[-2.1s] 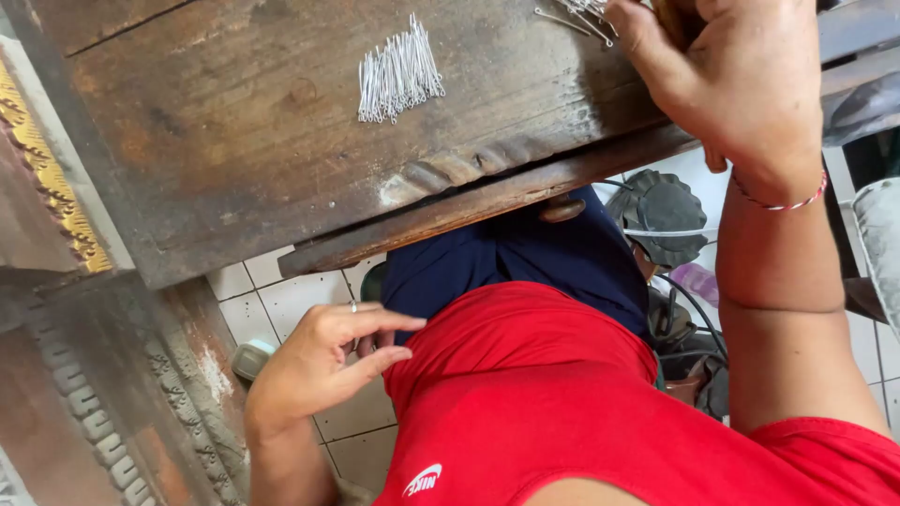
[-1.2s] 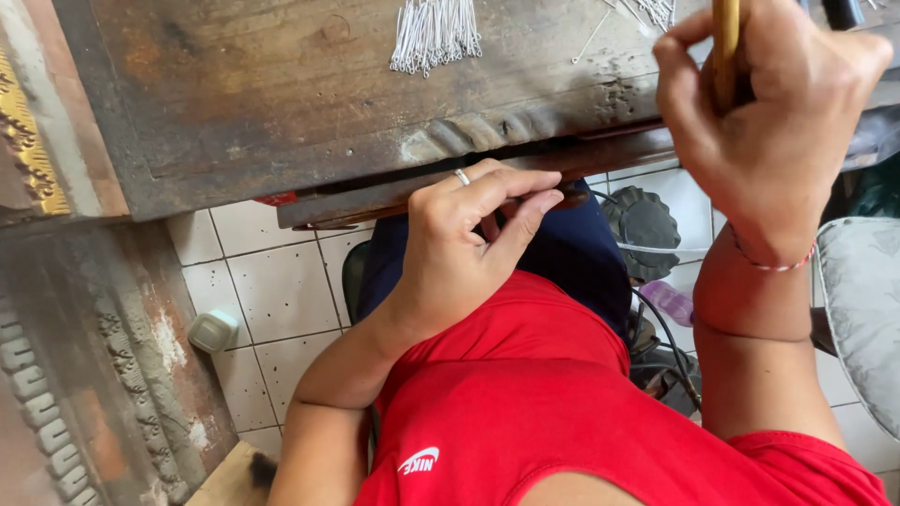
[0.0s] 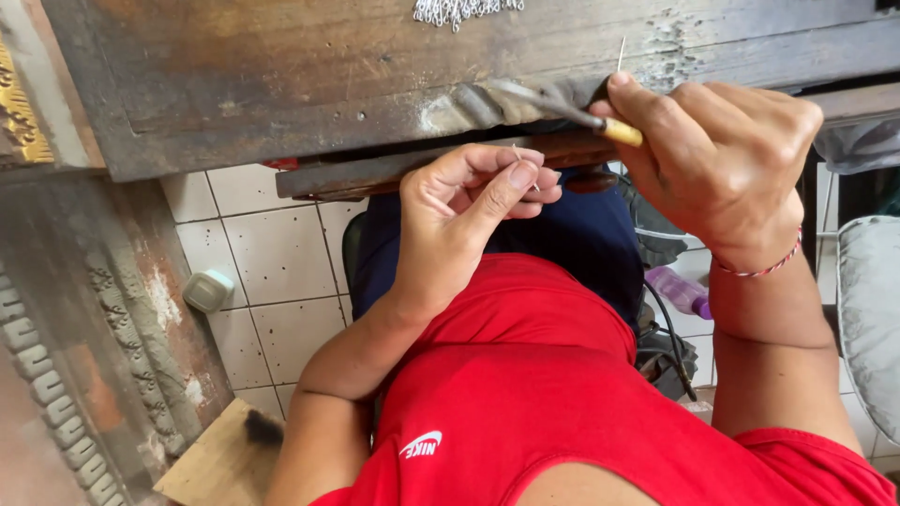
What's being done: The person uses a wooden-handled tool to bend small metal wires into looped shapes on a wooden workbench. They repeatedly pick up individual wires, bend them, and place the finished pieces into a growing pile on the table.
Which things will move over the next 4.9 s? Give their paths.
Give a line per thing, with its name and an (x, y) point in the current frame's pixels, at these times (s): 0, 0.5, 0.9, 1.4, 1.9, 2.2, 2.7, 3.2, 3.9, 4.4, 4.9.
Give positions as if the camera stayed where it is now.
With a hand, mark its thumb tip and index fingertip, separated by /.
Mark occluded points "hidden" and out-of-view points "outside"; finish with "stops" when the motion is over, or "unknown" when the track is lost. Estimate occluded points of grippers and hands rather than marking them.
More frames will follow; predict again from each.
wooden-handled needle file: (598, 124) (589, 304) outside outside outside outside outside (768, 117) (575, 166) (562, 158) (546, 158)
small bunch of silver eye pins: (525, 166) (544, 175) (522, 187) (527, 188) (520, 192) (523, 192) (523, 193) (536, 161) (522, 178) (526, 179) (519, 173)
left hand: (529, 173)/(537, 165) (541, 199)/(550, 181) (523, 188)/(530, 182) (525, 190)/(530, 186) (519, 194)/(526, 187) (523, 193)/(527, 187) (524, 196)/(526, 189) (538, 168)/(544, 161) (523, 178)/(528, 177) (524, 183)/(537, 169) (513, 185)/(517, 175)
right hand: (603, 93)/(622, 95) (552, 224)/(559, 201) outside/(810, 34) outside/(819, 8) outside outside outside/(830, 22) (666, 132)/(677, 144) (528, 212)/(550, 139) (518, 223)/(531, 133) (536, 226)/(550, 123)

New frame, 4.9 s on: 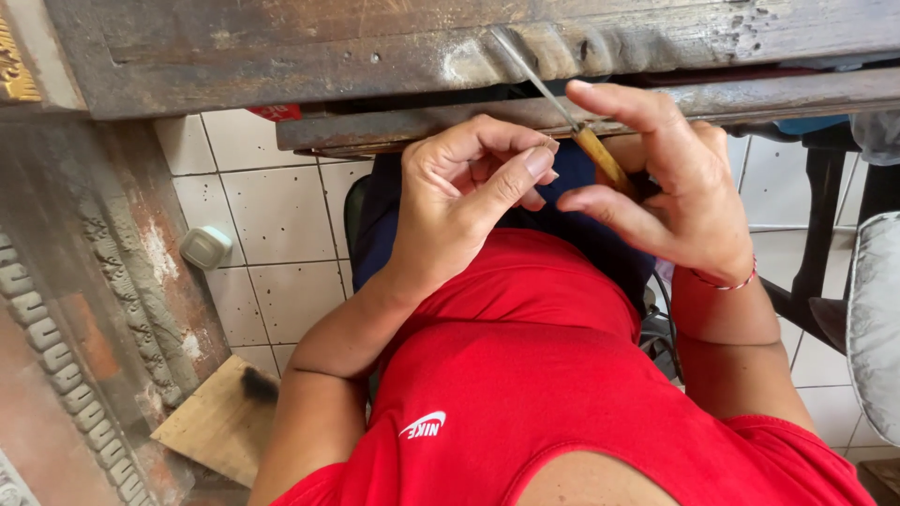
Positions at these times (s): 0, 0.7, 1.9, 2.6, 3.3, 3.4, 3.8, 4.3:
wooden-handled needle file: (579, 131) (557, 155) (569, 109) (532, 165) (533, 122) (538, 123) (531, 149) (518, 163)
small bunch of silver eye pins: (550, 146) (524, 155) (526, 165) (493, 148) (458, 93) (458, 94) (479, 148) (489, 159)
left hand: (543, 159)/(547, 148) (517, 165)/(520, 169) (518, 173)/(522, 171) (484, 154)/(487, 159) (451, 107)/(465, 112) (451, 109)/(465, 117) (471, 159)/(474, 164) (480, 169)/(486, 170)
right hand: (560, 205)/(587, 91) (586, 199)/(568, 147) (533, 163)/(549, 137) (554, 197)/(534, 155) (552, 162)/(542, 116) (557, 161)/(546, 116) (552, 186)/(535, 136) (539, 197)/(524, 151)

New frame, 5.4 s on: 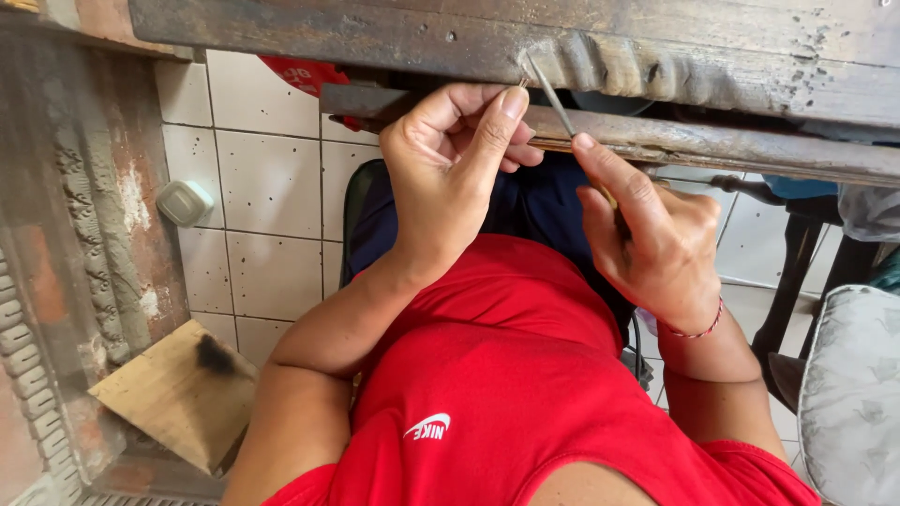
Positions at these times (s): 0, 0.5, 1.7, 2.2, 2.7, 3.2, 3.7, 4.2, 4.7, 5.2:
wooden-handled needle file: (572, 134) (536, 64) (637, 151) (596, 115) (583, 166) (584, 169) (604, 132) (561, 129) (559, 99) (566, 100)
small bunch of silver eye pins: (522, 83) (524, 85) (567, 196) (537, 118) (549, 141) (553, 147) (524, 95) (525, 85) stops
left hand: (515, 98)/(521, 107) (517, 99)/(518, 107) (555, 205)/(564, 186) (527, 131)/(531, 129) (542, 147)/(539, 151) (545, 154)/(542, 160) (517, 106)/(518, 113) (519, 96)/(520, 104) stops
right hand: (595, 183)/(588, 146) (574, 136)/(556, 89) (574, 189)/(586, 196) (594, 173)/(625, 73) (597, 205)/(587, 159) (596, 209)/(588, 160) (610, 174)/(615, 126) (583, 188)/(580, 149) (581, 166)/(576, 124) (563, 150)/(583, 80)

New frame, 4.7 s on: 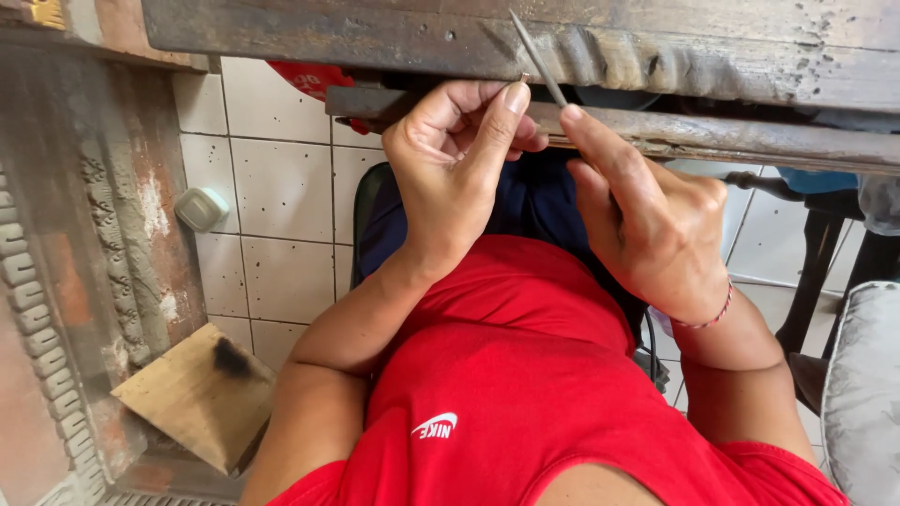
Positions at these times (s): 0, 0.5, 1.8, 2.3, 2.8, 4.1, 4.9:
wooden-handled needle file: (557, 96) (564, 97) (580, 135) (540, 72) (523, 55) outside outside
left hand: (518, 94)/(521, 102) (518, 97)/(520, 106) (514, 91)/(519, 107) (516, 89)/(522, 105) (519, 92)/(523, 111) outside outside
right hand: (581, 161)/(574, 120) (562, 146)/(580, 76) (597, 188)/(599, 142) (575, 143)/(563, 95) (567, 136)/(551, 70) outside outside

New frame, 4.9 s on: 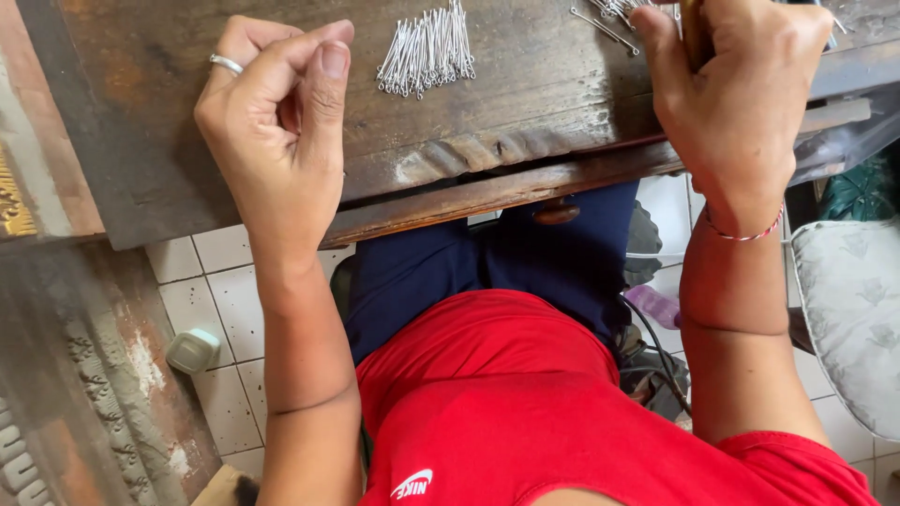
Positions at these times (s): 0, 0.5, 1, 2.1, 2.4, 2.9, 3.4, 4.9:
wooden-handled needle file: (693, 28) (689, 13) (741, 7) (703, 37) (722, 33) (707, 45) (723, 41) (510, 232)
small bunch of silver eye pins: hidden hidden hidden hidden hidden (604, 93) (644, 46) (483, 253)
left hand: (336, 43)/(352, 37) (354, 51)/(360, 42) (358, 62)/(363, 54) (360, 58)/(359, 47) (360, 60)/(355, 43) (582, 127)/(586, 79) (599, 85)/(607, 58) (480, 262)/(482, 253)
right hand: (636, 9)/(717, 67) (636, 25)/(677, 19) outside/(705, 14) (656, 17)/(661, 36) (667, 7)/(666, 33) (624, 81)/(619, 101) (666, 36)/(655, 61) (478, 289)/(485, 203)

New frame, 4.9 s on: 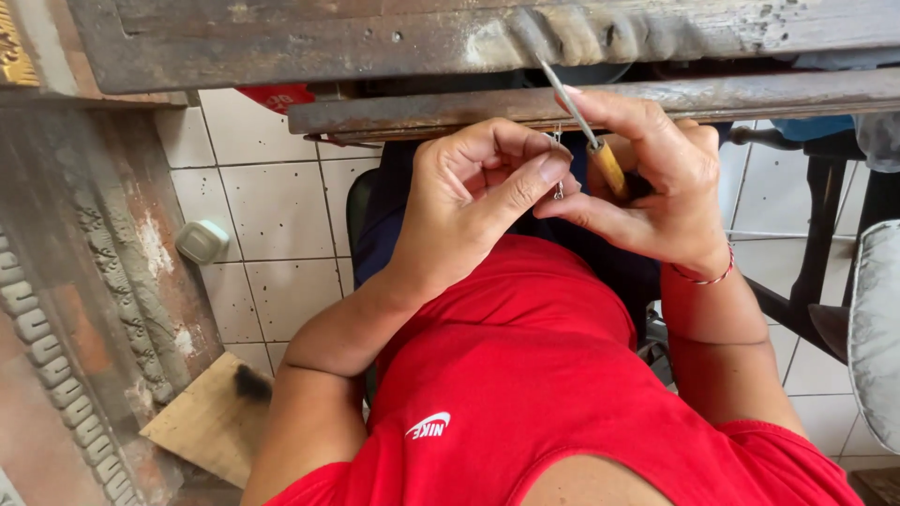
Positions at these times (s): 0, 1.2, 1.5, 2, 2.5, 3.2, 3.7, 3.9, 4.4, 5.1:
wooden-handled needle file: (595, 143) (572, 144) (552, 163) (545, 169) (541, 161) (600, 99) (559, 65) (559, 81) (548, 118) (534, 88)
small bunch of silver eye pins: (558, 163) (523, 141) (518, 143) (519, 149) (518, 141) (540, 148) (511, 119) (480, 75) stops
left hand: (557, 170)/(560, 161) (514, 150)/(514, 160) (515, 151)/(513, 164) (512, 155)/(511, 165) (510, 146)/(511, 156) (538, 152)/(530, 155) (502, 128)/(504, 132) (470, 89)/(479, 93) (472, 84)/(481, 96) (475, 80)/(480, 95)
right hand: (536, 210)/(574, 98) (586, 193)/(587, 126) (577, 208)/(561, 154) (569, 207)/(547, 156) (562, 204)/(541, 153) (554, 145)/(556, 145) (525, 116)/(533, 106) (570, 126)/(590, 47) (572, 162)/(569, 121) (570, 138)/(553, 101)

